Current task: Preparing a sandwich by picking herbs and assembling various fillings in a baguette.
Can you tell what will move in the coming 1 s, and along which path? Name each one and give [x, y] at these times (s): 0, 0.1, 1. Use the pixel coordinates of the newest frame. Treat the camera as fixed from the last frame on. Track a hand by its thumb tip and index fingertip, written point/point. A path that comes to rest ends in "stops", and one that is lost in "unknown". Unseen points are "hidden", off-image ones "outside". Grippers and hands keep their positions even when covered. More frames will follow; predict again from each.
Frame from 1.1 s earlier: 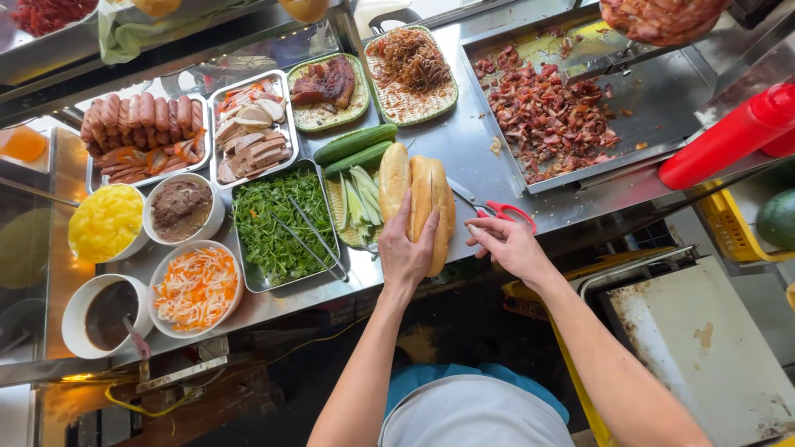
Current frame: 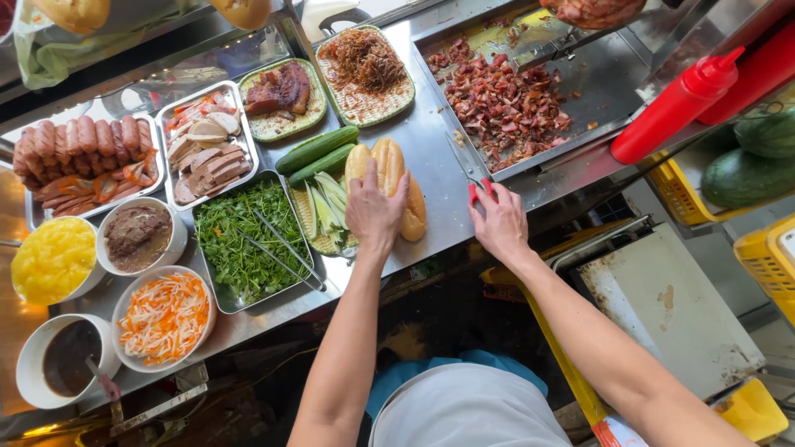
pale golden baguette: [359, 180] [359, 180] [322, 213]
golden baguette: [389, 174] [392, 174] [400, 140]
golden baguette: [411, 205] [411, 205] [373, 202]
left hand: [407, 171]/[373, 157] [410, 175]/[376, 165] [367, 222]/[336, 224]
right hand: [471, 209]/[476, 191] [445, 204]/[447, 188] [386, 230]/[392, 180]

